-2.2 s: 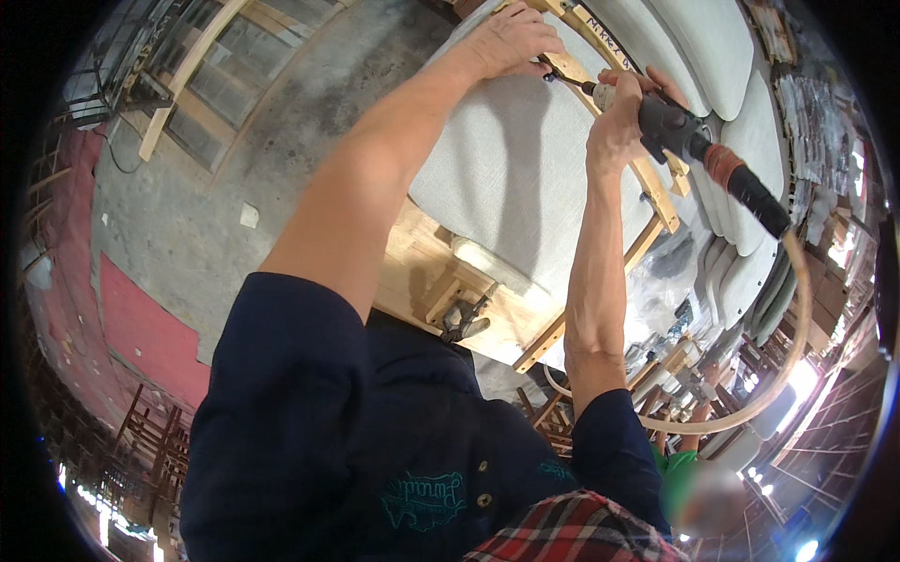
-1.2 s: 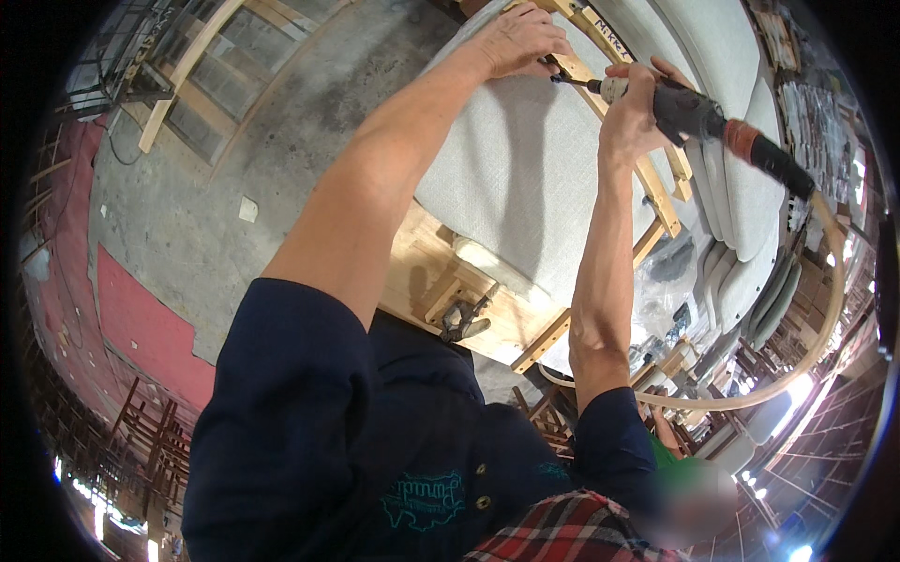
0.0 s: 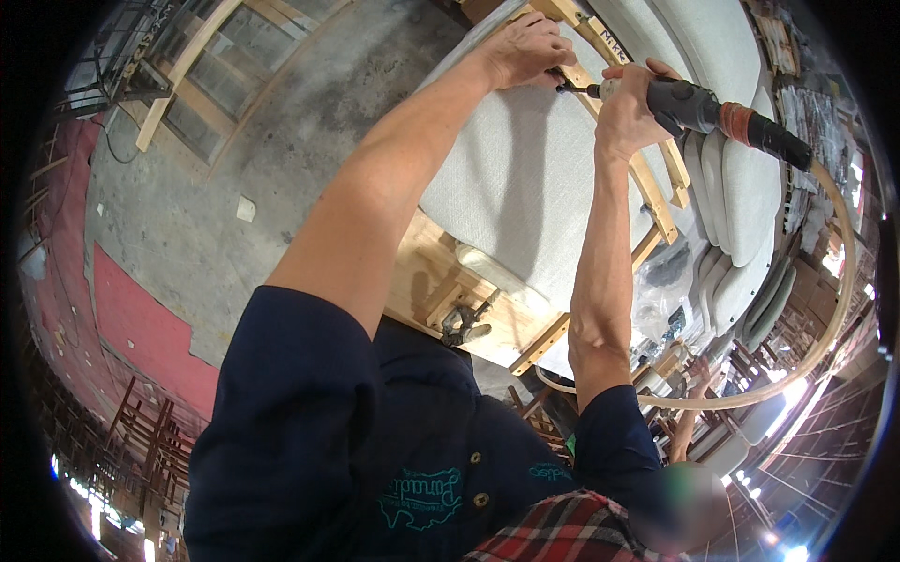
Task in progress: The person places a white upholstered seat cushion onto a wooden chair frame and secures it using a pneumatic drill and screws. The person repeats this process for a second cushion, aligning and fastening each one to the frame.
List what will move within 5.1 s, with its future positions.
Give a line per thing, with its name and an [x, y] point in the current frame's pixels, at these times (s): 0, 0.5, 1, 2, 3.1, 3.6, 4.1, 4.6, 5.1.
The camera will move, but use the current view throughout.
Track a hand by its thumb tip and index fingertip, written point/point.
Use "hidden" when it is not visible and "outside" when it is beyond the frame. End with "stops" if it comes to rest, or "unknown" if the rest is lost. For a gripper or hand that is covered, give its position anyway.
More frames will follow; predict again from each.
pneumatic drill with air hose: [686, 107] [684, 109] [679, 104] [659, 395] [645, 422] [645, 387] [639, 363] stops
left hand: [554, 78]/[566, 63] [554, 78]/[567, 64] [553, 79]/[565, 64] [548, 72]/[566, 56] [502, 146]/[514, 101] [487, 171]/[496, 122] [485, 170]/[494, 123] [476, 177]/[482, 130] [449, 214]/[455, 170]
right hand: [632, 65]/[626, 66] [630, 68]/[641, 64] [622, 63]/[631, 61] [634, 332]/[645, 330] [644, 367]/[648, 370] [638, 330]/[642, 331] [621, 303]/[627, 303] [516, 277]/[539, 273] [459, 256]/[477, 242]

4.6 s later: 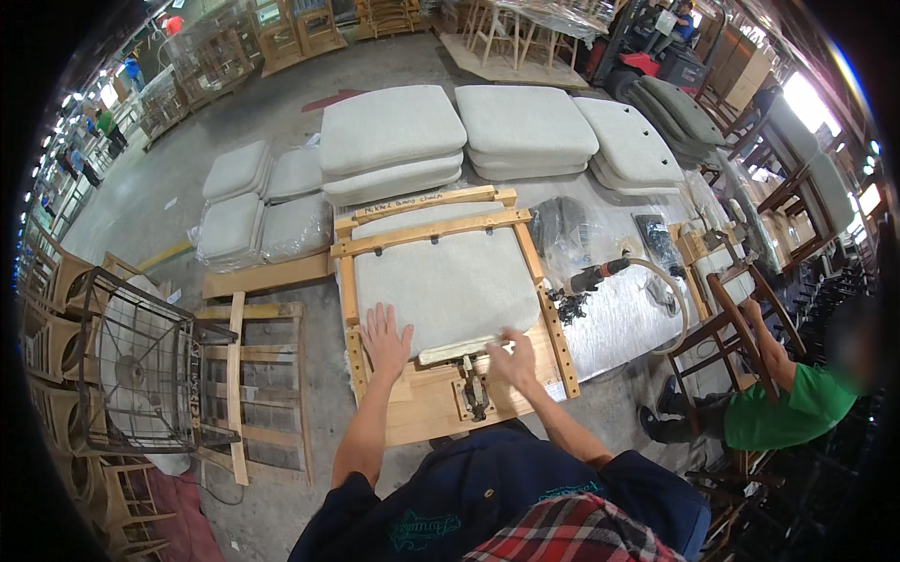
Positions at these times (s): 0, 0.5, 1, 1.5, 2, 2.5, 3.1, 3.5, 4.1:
metal toggle clamp with pusher bar: [474, 388] [470, 387] [471, 393] [463, 403] [460, 402] [472, 405] stops
left hand: [409, 329]/[388, 308] [419, 358]/[397, 336] [420, 346]/[403, 329] [431, 354]/[408, 331] [430, 357]/[406, 332] [414, 344]/[385, 340] [395, 332]/[387, 348] [395, 324]/[392, 342] [371, 324]/[370, 335]
right hand: [489, 347]/[504, 331] [439, 369]/[445, 355] [459, 359]/[468, 378] [466, 387]/[477, 395] [465, 389]/[476, 395] [534, 325]/[540, 325] [537, 295]/[535, 297] [530, 288]/[537, 284] [511, 283]/[520, 289]

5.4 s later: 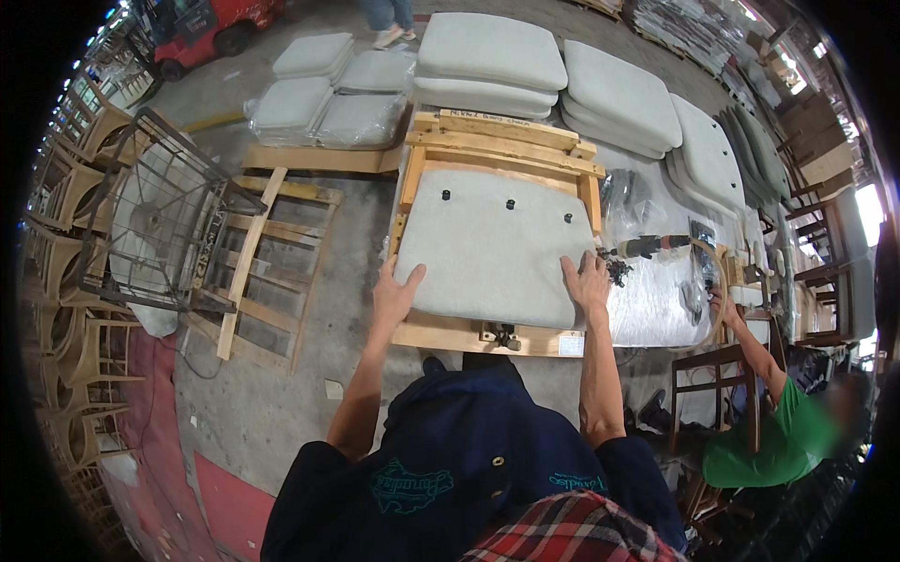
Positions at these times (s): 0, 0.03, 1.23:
white upholstered seat cushion: [495, 250] [496, 250] [476, 234]
left hand: [417, 266]/[396, 260] [414, 269]/[396, 263] outside

